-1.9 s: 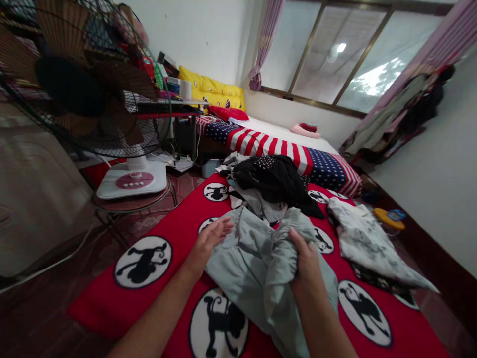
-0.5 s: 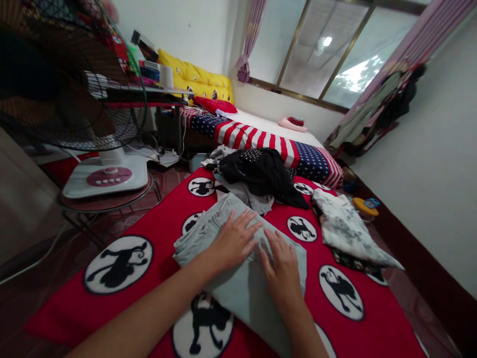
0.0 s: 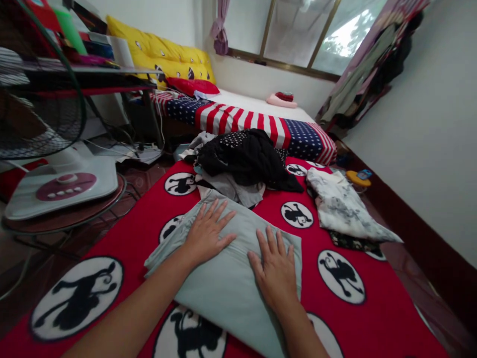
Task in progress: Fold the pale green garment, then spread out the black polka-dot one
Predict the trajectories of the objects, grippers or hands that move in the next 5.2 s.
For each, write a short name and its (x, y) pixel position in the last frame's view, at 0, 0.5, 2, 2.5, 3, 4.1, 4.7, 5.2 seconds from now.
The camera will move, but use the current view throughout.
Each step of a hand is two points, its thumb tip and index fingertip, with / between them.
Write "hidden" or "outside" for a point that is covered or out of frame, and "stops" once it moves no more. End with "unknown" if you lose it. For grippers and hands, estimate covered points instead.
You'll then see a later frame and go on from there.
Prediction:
pale green garment: (231, 273) (231, 273) (286, 192) (241, 259) (243, 257) (246, 262) (244, 255) (244, 256)
left hand: (235, 235)/(237, 211) (233, 233)/(237, 211) (208, 185)/(203, 155) (168, 259)/(182, 266) (208, 258)/(208, 237) (188, 265)/(194, 248) (211, 206)/(210, 202) (196, 203)/(201, 200)
right hand: (253, 252)/(258, 230) (254, 251)/(258, 230) (393, 230)/(387, 214) (324, 323)/(307, 310) (286, 298)/(271, 294) (221, 278)/(212, 274) stops

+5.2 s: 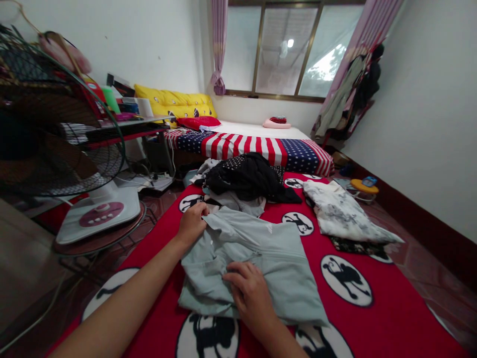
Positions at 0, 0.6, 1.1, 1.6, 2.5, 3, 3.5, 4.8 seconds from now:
pale green garment: (250, 264) (248, 265) (248, 269) (244, 270) (316, 293) (331, 236) (340, 206) (347, 208)
left hand: (205, 219)/(210, 216) (215, 217)/(221, 214) (241, 226)/(254, 221) (251, 230)/(251, 219) (267, 233)/(271, 229) (255, 236)/(260, 237) stops
right hand: (233, 285)/(221, 282) (231, 285)/(221, 281) (252, 258)/(243, 253) (281, 253)/(289, 239) (371, 273)/(354, 258) unknown

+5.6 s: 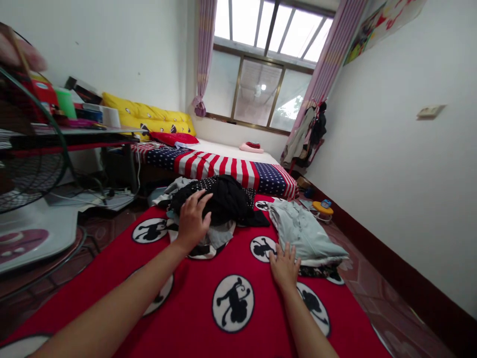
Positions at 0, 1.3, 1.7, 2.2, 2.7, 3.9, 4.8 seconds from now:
black polka-dot garment: (220, 197) (236, 243) (233, 246) (247, 251) (250, 272) (283, 276) (268, 268)
plain black jacket: (190, 201) (199, 228) (196, 220) (196, 220) (201, 232) (237, 242) (191, 221)
left hand: (210, 212)/(213, 195) (227, 303)/(231, 289) (195, 255)/(191, 239) (189, 257)/(192, 242) (189, 253)/(172, 236) (231, 289)/(248, 257) (170, 215)/(171, 205)
right hand: (272, 254)/(278, 245) (276, 251)/(277, 249) (265, 241)/(268, 232) (270, 245)/(270, 239) (282, 263)/(290, 245) (256, 271)/(250, 258) (251, 266)/(246, 267)

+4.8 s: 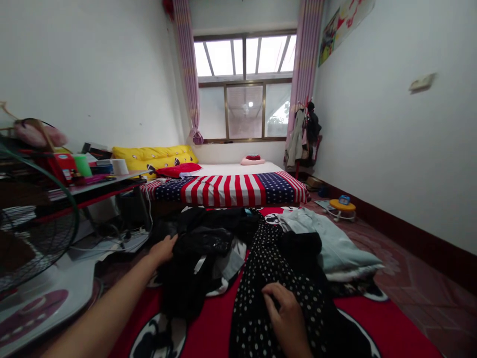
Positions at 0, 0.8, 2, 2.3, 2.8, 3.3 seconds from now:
black polka-dot garment: (287, 293) (287, 293) (257, 320) (233, 338) (237, 351) (251, 353)
left hand: (177, 250)/(178, 240) (213, 225)/(215, 217) (187, 351)/(197, 347) outside outside/(149, 353) outside/(149, 347)
right hand: (267, 295)/(262, 297) (268, 296)/(262, 297) (298, 287)/(297, 275) (322, 281)/(321, 272) (321, 332)/(318, 325) outside

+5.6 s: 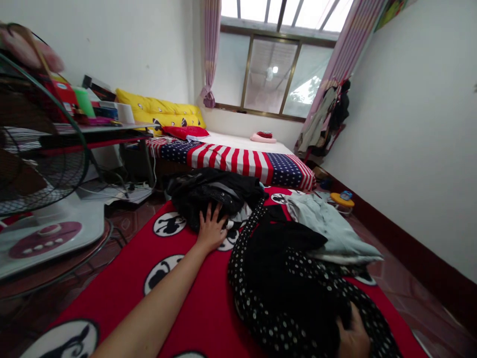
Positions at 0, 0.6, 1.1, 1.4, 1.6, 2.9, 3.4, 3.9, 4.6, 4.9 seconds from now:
black polka-dot garment: (294, 288) (292, 293) (236, 310) (248, 305) (267, 321) hidden (253, 299) (263, 293) (268, 297) (265, 300)
left hand: (227, 230)/(229, 215) (231, 293)/(249, 286) (132, 256)/(135, 248) (179, 268)/(184, 251) (221, 322)/(247, 305) (138, 258)/(147, 252) (126, 261)/(137, 253) (172, 267)/(173, 260) (217, 261)/(214, 247) (202, 260)/(206, 253)
right hand: (332, 306)/(336, 297) (307, 321)/(318, 284) outside outside/(258, 343) outside/(240, 336) unknown

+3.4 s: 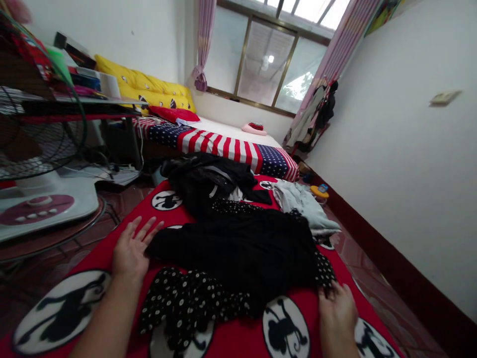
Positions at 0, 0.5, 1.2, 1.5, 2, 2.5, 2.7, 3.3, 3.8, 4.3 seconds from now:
black polka-dot garment: (242, 259) (251, 252) (254, 254) (253, 253) (213, 276) (214, 272) (217, 276) (232, 250) (230, 252) (228, 248)
left hand: (136, 223)/(145, 219) (177, 230)/(175, 226) (213, 230)/(210, 219) (201, 228)/(204, 223) (121, 241)/(129, 238) (192, 238)/(194, 227) (180, 245)/(186, 234) (213, 200)/(214, 184) (214, 260)/(218, 241) (193, 313)/(218, 282)
right hand: (328, 273)/(334, 267) (261, 305)/(254, 280) (218, 324)/(207, 305) (271, 324)/(267, 297) (341, 277)/(347, 271) (267, 229)/(273, 215) (285, 253)/(281, 255) (291, 213)/(297, 203) (304, 347)/(272, 294) (336, 291)/(328, 274)

